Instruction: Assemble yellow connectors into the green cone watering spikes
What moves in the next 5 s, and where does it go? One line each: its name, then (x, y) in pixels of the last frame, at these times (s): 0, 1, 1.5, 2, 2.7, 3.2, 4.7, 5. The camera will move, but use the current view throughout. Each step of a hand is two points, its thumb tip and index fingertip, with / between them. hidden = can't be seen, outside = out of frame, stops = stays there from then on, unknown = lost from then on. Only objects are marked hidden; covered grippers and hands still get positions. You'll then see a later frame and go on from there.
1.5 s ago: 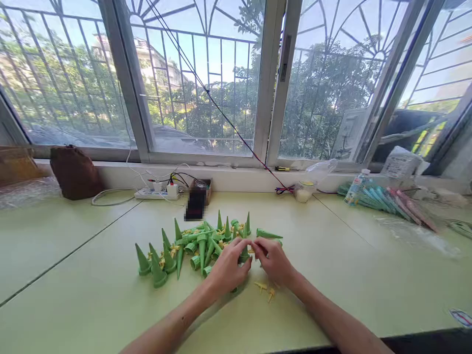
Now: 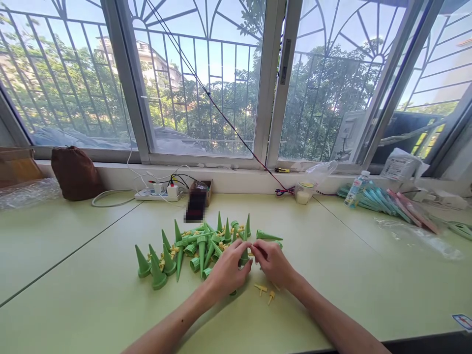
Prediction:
right hand: (252, 247)/(256, 259) (251, 247)/(255, 261) (251, 248)/(254, 260) (252, 250)/(249, 251) (254, 244)/(253, 256) (254, 245)/(257, 258) (251, 247)/(260, 263) (250, 252)/(252, 258)

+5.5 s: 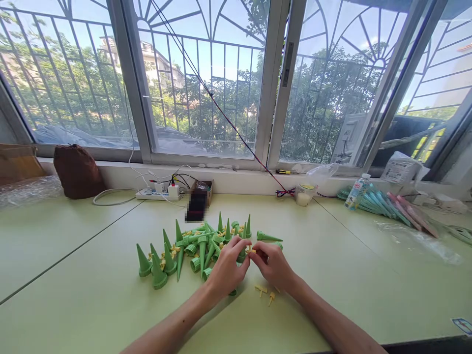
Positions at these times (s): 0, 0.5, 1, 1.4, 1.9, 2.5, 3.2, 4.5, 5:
left hand: (247, 254)/(256, 245) (248, 256)/(256, 245) (248, 258)/(257, 249) (248, 263)/(255, 261) (248, 264)/(255, 261) (247, 265)/(253, 263) (247, 265)/(254, 264) (247, 262)/(255, 259) (248, 262)/(254, 259)
right hand: (250, 253)/(253, 260) (251, 253)/(253, 261) (250, 255)/(257, 264) stops

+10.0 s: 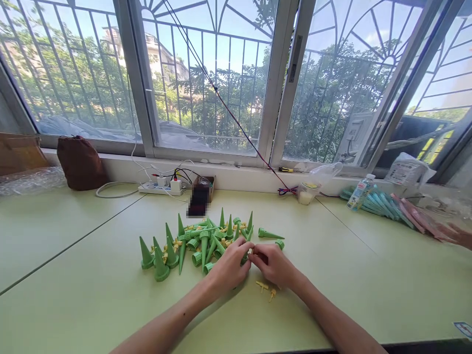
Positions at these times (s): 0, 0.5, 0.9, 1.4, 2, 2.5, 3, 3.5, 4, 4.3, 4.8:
left hand: (247, 259)/(256, 256) (249, 256)/(257, 253) (248, 257)/(257, 254) (248, 257)/(257, 255) (247, 259)/(255, 258) (247, 260)/(255, 257) (247, 261)/(255, 259) (247, 260)/(255, 260) (248, 261)/(255, 261) (249, 261)/(258, 257) (252, 258)/(260, 237)

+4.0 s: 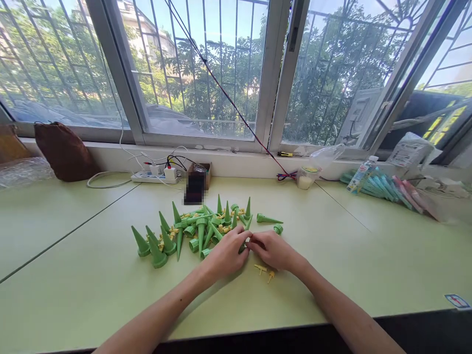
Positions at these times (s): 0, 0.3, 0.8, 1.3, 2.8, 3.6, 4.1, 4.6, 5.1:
green cone watering spike: (243, 245) (243, 245) (245, 238) (245, 235) (244, 234) (243, 235) (244, 236) (244, 239) (244, 240)
yellow connector: (248, 240) (248, 240) (252, 236) (251, 234) (251, 231) (250, 231) (249, 232) stops
left hand: (245, 246)/(252, 246) (246, 246)/(255, 242) (249, 243)/(257, 223) (250, 243)/(257, 224) (248, 234)/(257, 225) (248, 235)/(258, 225) (248, 237)/(258, 227) (249, 241)/(258, 231) (250, 241)/(259, 233)
right hand: (250, 243)/(254, 251) (251, 243)/(256, 251) (252, 236)/(259, 246) (253, 232)/(260, 246) (255, 230)/(259, 242) (254, 232)/(260, 243) (252, 233)/(258, 244) (251, 235)/(255, 247) (252, 235)/(255, 247)

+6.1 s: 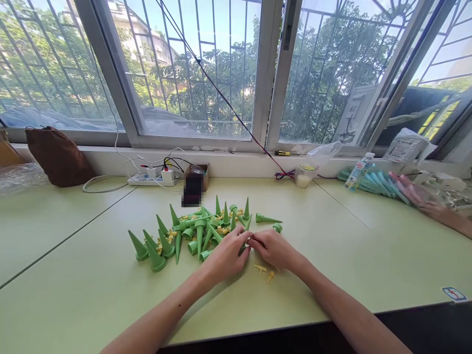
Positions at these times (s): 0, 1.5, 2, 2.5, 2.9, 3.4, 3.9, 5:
green cone watering spike: (243, 245) (244, 237) (244, 234) (242, 229) (242, 231) (237, 214) (194, 207) (201, 212)
yellow connector: (248, 240) (250, 234) (250, 232) (252, 228) (249, 228) (246, 223) hidden hidden
left hand: (247, 246)/(255, 244) (252, 241)/(256, 230) (251, 237)/(255, 226) (251, 234)/(252, 217) (248, 234)/(254, 217) (240, 227)/(251, 213) (207, 216)/(212, 204) (214, 223)/(218, 221)
right hand: (250, 241)/(255, 252) (253, 233)/(254, 243) (254, 228)/(254, 239) (261, 221)/(260, 234) (255, 226)/(258, 239) stops

